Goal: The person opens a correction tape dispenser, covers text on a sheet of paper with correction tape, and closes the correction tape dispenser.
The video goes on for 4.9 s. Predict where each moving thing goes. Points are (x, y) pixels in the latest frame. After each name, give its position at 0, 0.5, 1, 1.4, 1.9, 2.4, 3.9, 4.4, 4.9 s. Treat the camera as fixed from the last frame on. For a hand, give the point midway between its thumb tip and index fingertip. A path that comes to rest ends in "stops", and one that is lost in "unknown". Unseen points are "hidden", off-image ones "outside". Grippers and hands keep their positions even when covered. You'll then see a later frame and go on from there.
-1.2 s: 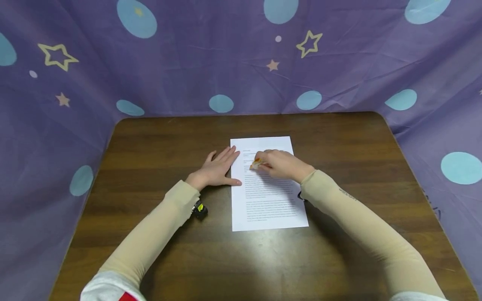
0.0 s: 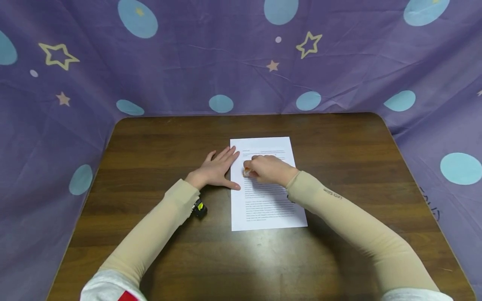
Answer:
orange and clear correction tape dispenser: (247, 172) (249, 172) (254, 172) (259, 171) (267, 172) (275, 170) (293, 169) (297, 169) (278, 170)
right hand: (245, 174) (248, 173) (253, 174) (257, 174) (265, 173) (273, 172) (291, 171) (294, 171) (274, 174)

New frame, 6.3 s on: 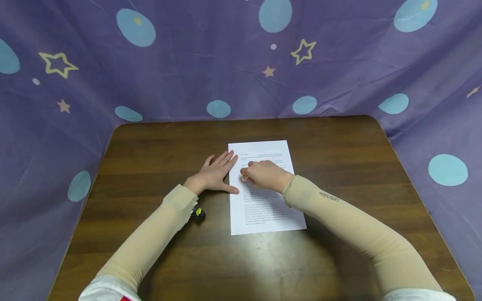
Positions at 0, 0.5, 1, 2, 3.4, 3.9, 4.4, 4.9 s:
orange and clear correction tape dispenser: (246, 177) (251, 177) (259, 177) (271, 172) (265, 174) (269, 169) (264, 175) (261, 176)
right hand: (242, 179) (249, 180) (257, 179) (266, 174) (261, 176) (264, 171) (259, 179) (260, 178)

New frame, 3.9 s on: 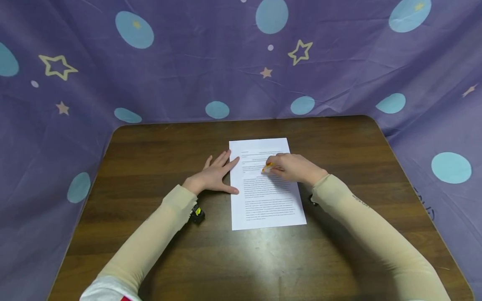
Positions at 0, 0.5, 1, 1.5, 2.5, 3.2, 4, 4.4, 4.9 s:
orange and clear correction tape dispenser: (267, 169) (262, 175) (260, 175) (261, 175) (276, 174) (291, 173) (283, 173) (285, 174) (293, 173)
right hand: (263, 171) (258, 179) (258, 178) (260, 178) (275, 176) (289, 174) (279, 176) (282, 176) (290, 175)

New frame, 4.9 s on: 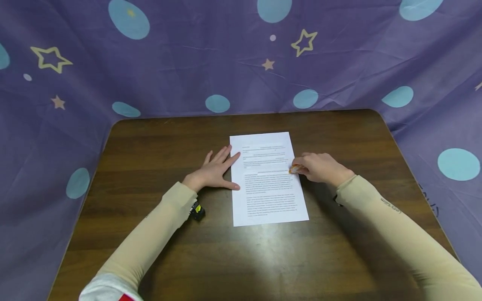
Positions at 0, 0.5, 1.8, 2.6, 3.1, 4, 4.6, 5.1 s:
orange and clear correction tape dispenser: (294, 169) (290, 166) (249, 173) (254, 172) (258, 173) (278, 165) (274, 170) (273, 172)
right hand: (292, 171) (286, 169) (247, 175) (253, 174) (257, 174) (274, 166) (270, 173) (268, 175)

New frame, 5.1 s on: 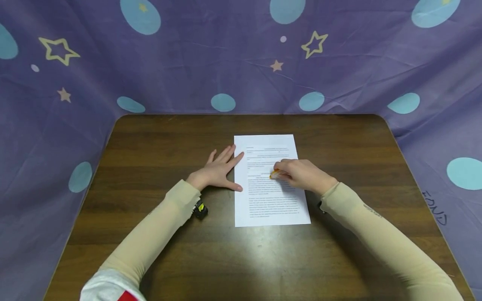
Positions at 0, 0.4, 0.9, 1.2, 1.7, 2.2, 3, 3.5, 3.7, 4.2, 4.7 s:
orange and clear correction tape dispenser: (276, 174) (276, 173) (285, 173) (289, 172) (297, 172) (301, 172) (262, 174) (252, 176) (251, 175) (254, 175) (262, 176)
right hand: (271, 177) (274, 175) (283, 174) (288, 173) (294, 173) (299, 172) (261, 176) (249, 177) (249, 178) (253, 178) (261, 177)

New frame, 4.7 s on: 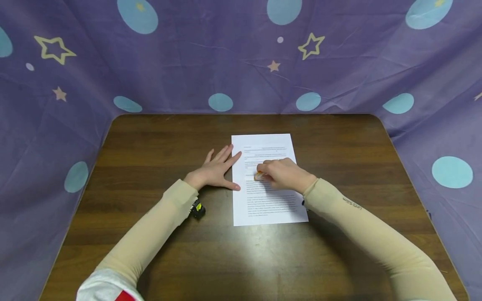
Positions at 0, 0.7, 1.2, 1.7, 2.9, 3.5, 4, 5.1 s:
orange and clear correction tape dispenser: (259, 176) (263, 174) (271, 167) (279, 171) (278, 174) (289, 174) (296, 173) (269, 168)
right hand: (258, 177) (261, 175) (269, 169) (275, 173) (275, 177) (286, 176) (294, 175) (267, 170)

